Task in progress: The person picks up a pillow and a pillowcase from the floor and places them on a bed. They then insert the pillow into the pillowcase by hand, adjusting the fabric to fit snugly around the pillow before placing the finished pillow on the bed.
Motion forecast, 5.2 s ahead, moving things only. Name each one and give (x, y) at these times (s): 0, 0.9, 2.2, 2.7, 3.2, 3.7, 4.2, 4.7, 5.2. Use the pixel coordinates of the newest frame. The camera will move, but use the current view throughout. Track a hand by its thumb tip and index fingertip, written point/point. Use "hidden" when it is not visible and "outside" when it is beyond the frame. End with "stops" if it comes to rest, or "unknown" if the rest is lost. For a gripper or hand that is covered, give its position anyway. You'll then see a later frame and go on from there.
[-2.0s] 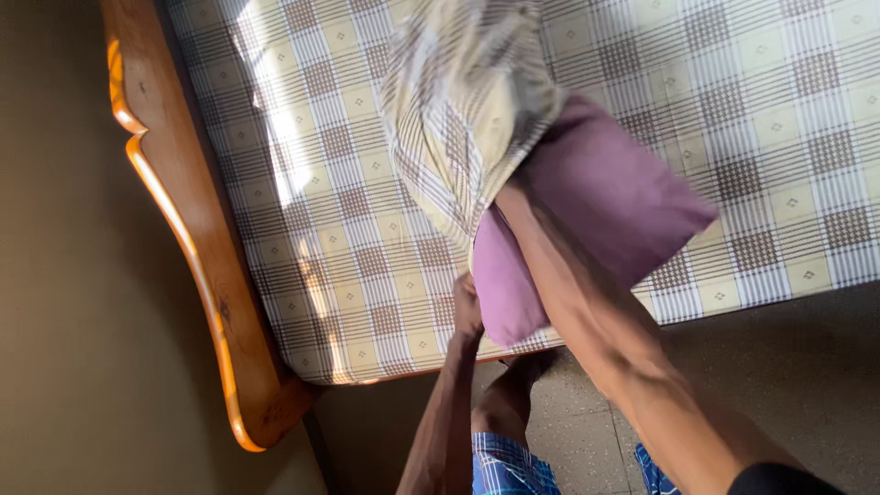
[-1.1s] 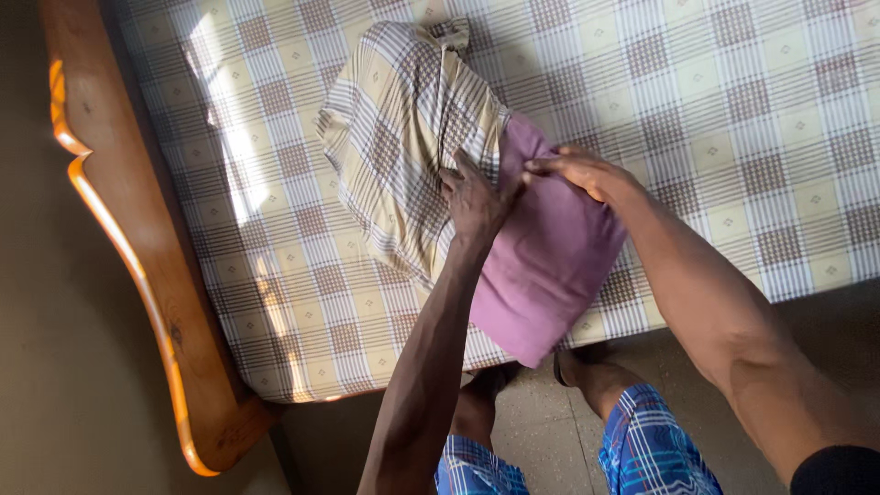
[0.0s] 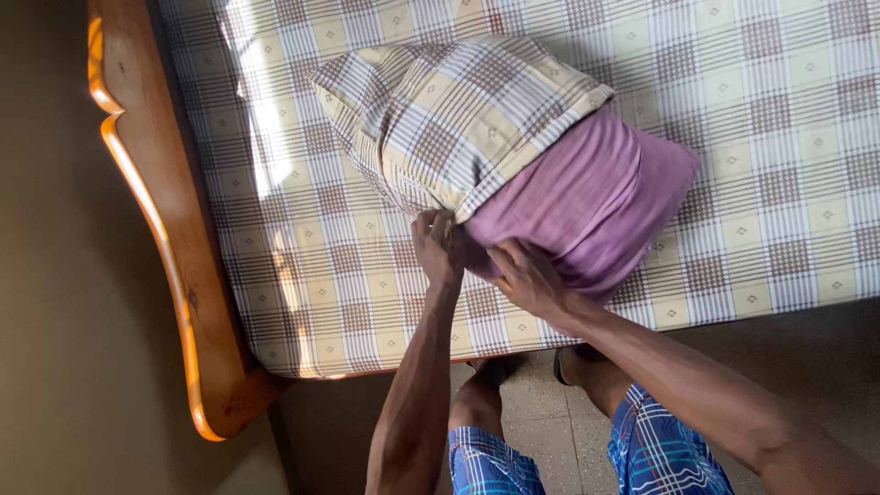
purple pillow: (584, 199) (610, 198) (542, 294) (538, 314) (429, 316) (489, 232) hidden hidden hidden
plaid pillowcase: (454, 121) (467, 147) (484, 166) (489, 168) (460, 169) (400, 210) (447, 243) (464, 234) (465, 225)
left hand: (457, 221)/(451, 214) (461, 286)/(474, 272) (568, 287)/(557, 280) (475, 283)/(479, 284) (408, 332)/(418, 360) (312, 397)/(312, 390) (411, 419)/(410, 410) (415, 270)/(398, 282) (387, 232)/(371, 249)
right hand: (496, 278)/(489, 252) (566, 236)/(556, 236) (554, 205)/(559, 181) (578, 259)/(592, 242) (465, 264)/(452, 258) (415, 261)/(410, 259) (581, 252)/(593, 252) (527, 153)/(534, 151) (546, 215)/(553, 211)

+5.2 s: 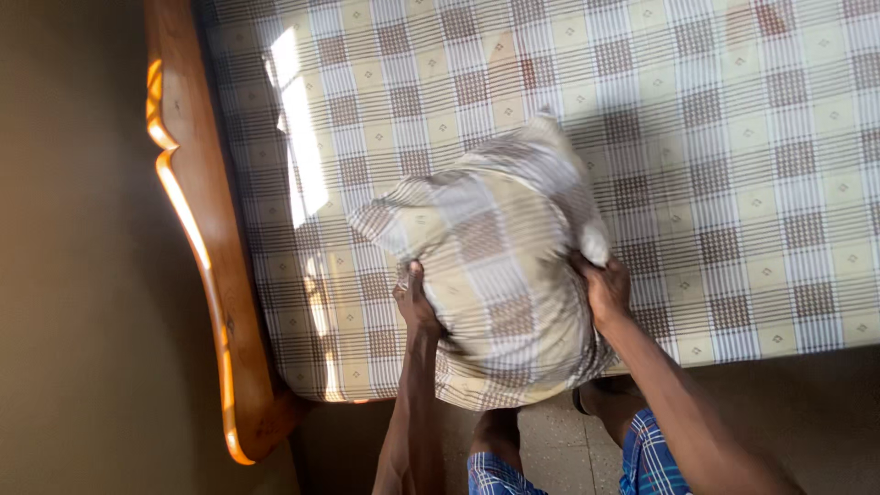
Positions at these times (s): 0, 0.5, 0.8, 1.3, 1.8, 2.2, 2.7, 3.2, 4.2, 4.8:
plaid pillowcase: (492, 261) (529, 258) (512, 264) (510, 271) (510, 263) (498, 267) (515, 263) (532, 262) (543, 227) (524, 259)
left hand: (417, 266)/(399, 279) (548, 238)/(521, 208) (521, 220)/(464, 191) (519, 235)/(464, 199) (453, 214)/(414, 216) (473, 217)/(453, 192) (435, 188)/(416, 198) (466, 143)/(451, 169) (415, 232)/(435, 233) (459, 200)/(418, 196)
right hand: (573, 256)/(579, 251) (615, 179)/(617, 175) (533, 198)/(526, 185) (563, 167)/(571, 152) (505, 249)/(503, 211) (471, 209)/(469, 184) (552, 150)/(567, 147) (622, 147)/(635, 174) (456, 291)/(451, 247) (522, 247)/(527, 238)

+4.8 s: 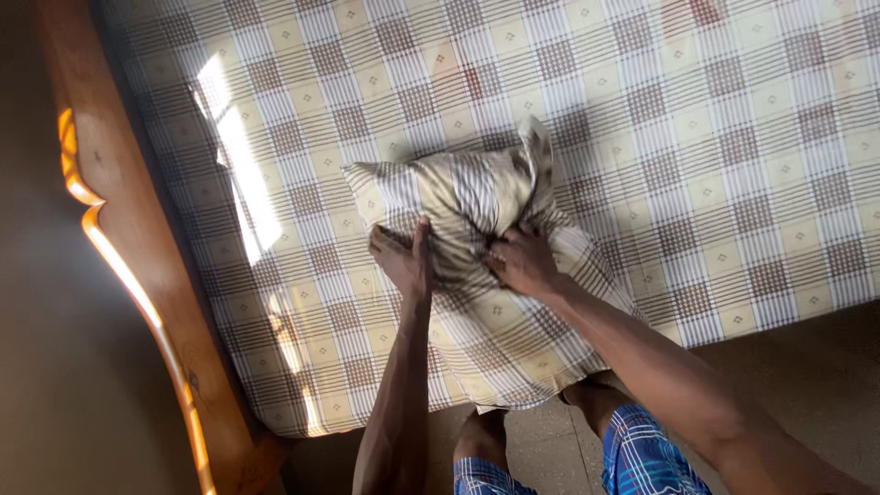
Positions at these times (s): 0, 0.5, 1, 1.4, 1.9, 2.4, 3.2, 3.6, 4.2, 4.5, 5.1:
plaid pillowcase: (495, 275) (506, 274) (511, 255) (496, 256) (500, 256) (500, 276) (512, 274) (504, 264) (509, 263) (509, 265) (502, 272)
left hand: (423, 221)/(381, 220) (466, 221)/(476, 196) (469, 206)/(464, 169) (408, 164)/(406, 165) (386, 225)/(385, 232) (399, 236)/(395, 230) (449, 164)/(434, 193) (476, 199)/(425, 173) (464, 148)/(442, 139) (467, 206)/(465, 189) (454, 273)/(456, 266)
right hand: (492, 262)/(497, 252) (530, 177)/(533, 172) (521, 86)/(530, 93) (486, 209)/(494, 197) (481, 214)/(487, 217) (466, 308)/(472, 312) (512, 191)/(514, 194) (523, 144)/(526, 149) (488, 188)/(494, 185) (491, 206)/(495, 202) (476, 215)/(488, 188)

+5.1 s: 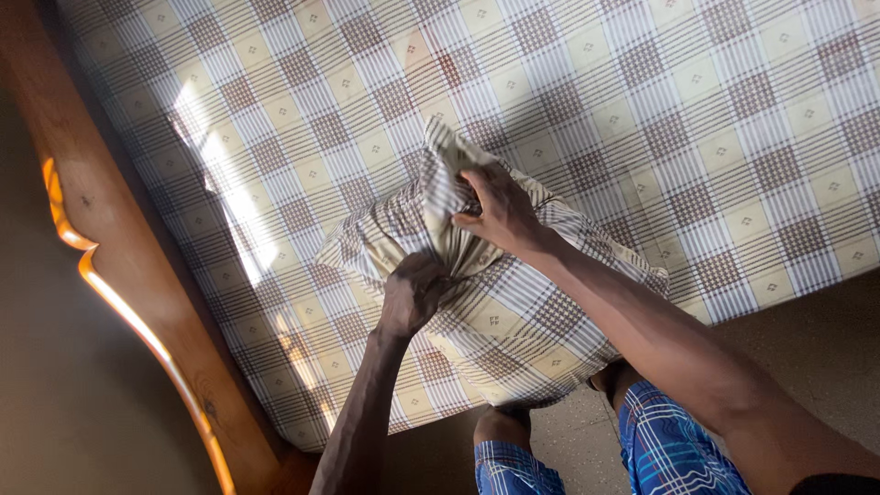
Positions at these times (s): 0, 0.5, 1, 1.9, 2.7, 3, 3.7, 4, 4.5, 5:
purple pillow: hidden hidden hidden (579, 386) (532, 355) (545, 359) (550, 320) (534, 311) (539, 357) (570, 382)
plaid pillowcase: (495, 275) (482, 264) (518, 278) (502, 263) (506, 255) (491, 235) (495, 203) (476, 196) (475, 219) (495, 250)
left hand: (443, 283)/(443, 276) (523, 283)/(519, 266) (577, 330)/(560, 337) (537, 351)/(543, 332) (477, 322)/(490, 327) (528, 330)/(511, 287) (477, 195)/(481, 192) (499, 215)/(496, 199) (484, 272)/(488, 251) (368, 236)/(363, 236)
right hand: (461, 217)/(469, 187) (500, 173)/(502, 151) (617, 353)/(623, 350) (604, 358)/(605, 359) (533, 277)/(541, 267) (542, 299)/(551, 286) (510, 214)/(510, 195) (513, 196)/(519, 177) (537, 286)/(538, 261) (532, 125)/(538, 120)

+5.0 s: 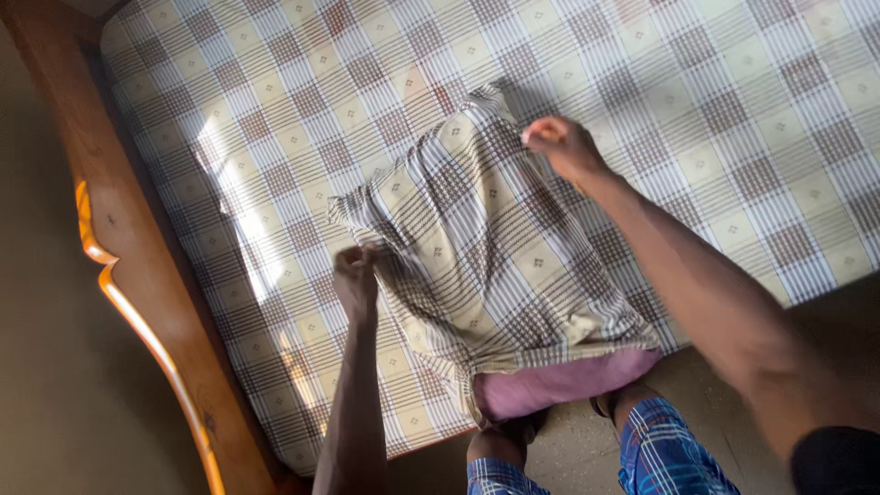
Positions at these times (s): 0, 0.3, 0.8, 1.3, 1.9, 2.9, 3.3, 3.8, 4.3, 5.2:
purple pillow: (564, 382) (560, 381) (553, 364) (555, 357) (553, 359) (576, 372) (576, 384) (586, 379) (586, 391) (615, 436)
plaid pillowcase: (488, 254) (491, 254) (491, 213) (504, 225) (501, 220) (497, 227) (501, 229) (517, 257) (524, 277) (520, 283)
left hand: (369, 244)/(365, 246) (371, 211)/(370, 232) (341, 189)/(357, 214) (475, 167)/(457, 145) (446, 164)/(404, 147) (519, 280)/(509, 252) (525, 382)/(500, 349) (448, 450)/(461, 411) (453, 463)/(464, 449) (458, 421)/(449, 402)
right hand: (517, 136)/(524, 134) (478, 132)/(491, 132) (578, 80)/(606, 65) (476, 198)/(476, 187) (460, 172)/(458, 136) (520, 221)/(520, 181) (594, 356)/(597, 294) (655, 321)/(664, 312) (645, 309)/(643, 297) (642, 360)/(639, 346)

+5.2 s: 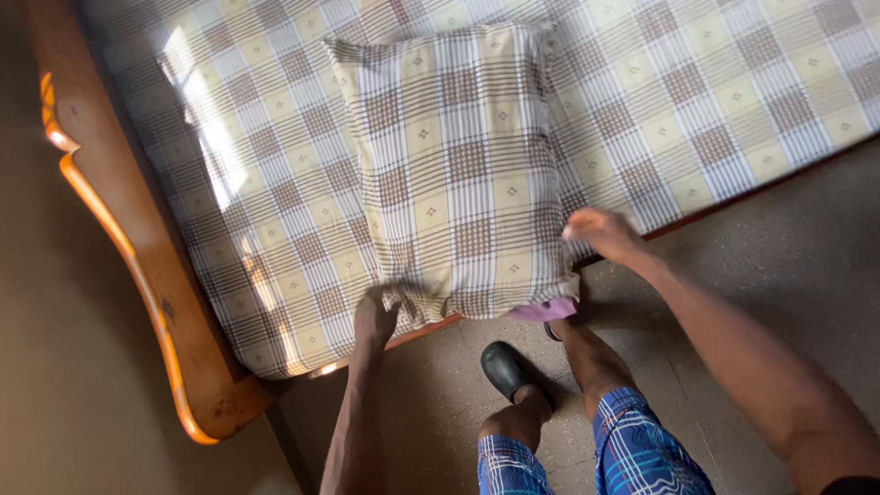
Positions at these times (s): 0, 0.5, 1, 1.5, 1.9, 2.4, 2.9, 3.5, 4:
plaid pillowcase: (461, 172) (447, 139) (423, 82) (420, 118) (422, 146) (414, 186) (407, 188) (385, 174) (421, 140)
left hand: (401, 299)/(394, 285) (379, 171)/(374, 178) (303, 91)/(274, 71) (488, 177)/(492, 184) (402, 204)/(402, 208) (448, 244)/(441, 249) (434, 277)/(426, 278) (299, 189)/(283, 179) (420, 244)/(416, 260)
right hand: (567, 234)/(568, 229) (513, 132)/(507, 138) (472, 212)/(482, 212) (538, 115)/(555, 107) (523, 222)/(528, 228) (509, 249)/(511, 249) (481, 199)/(473, 182) (454, 141)/(466, 115) (523, 171)/(533, 161)

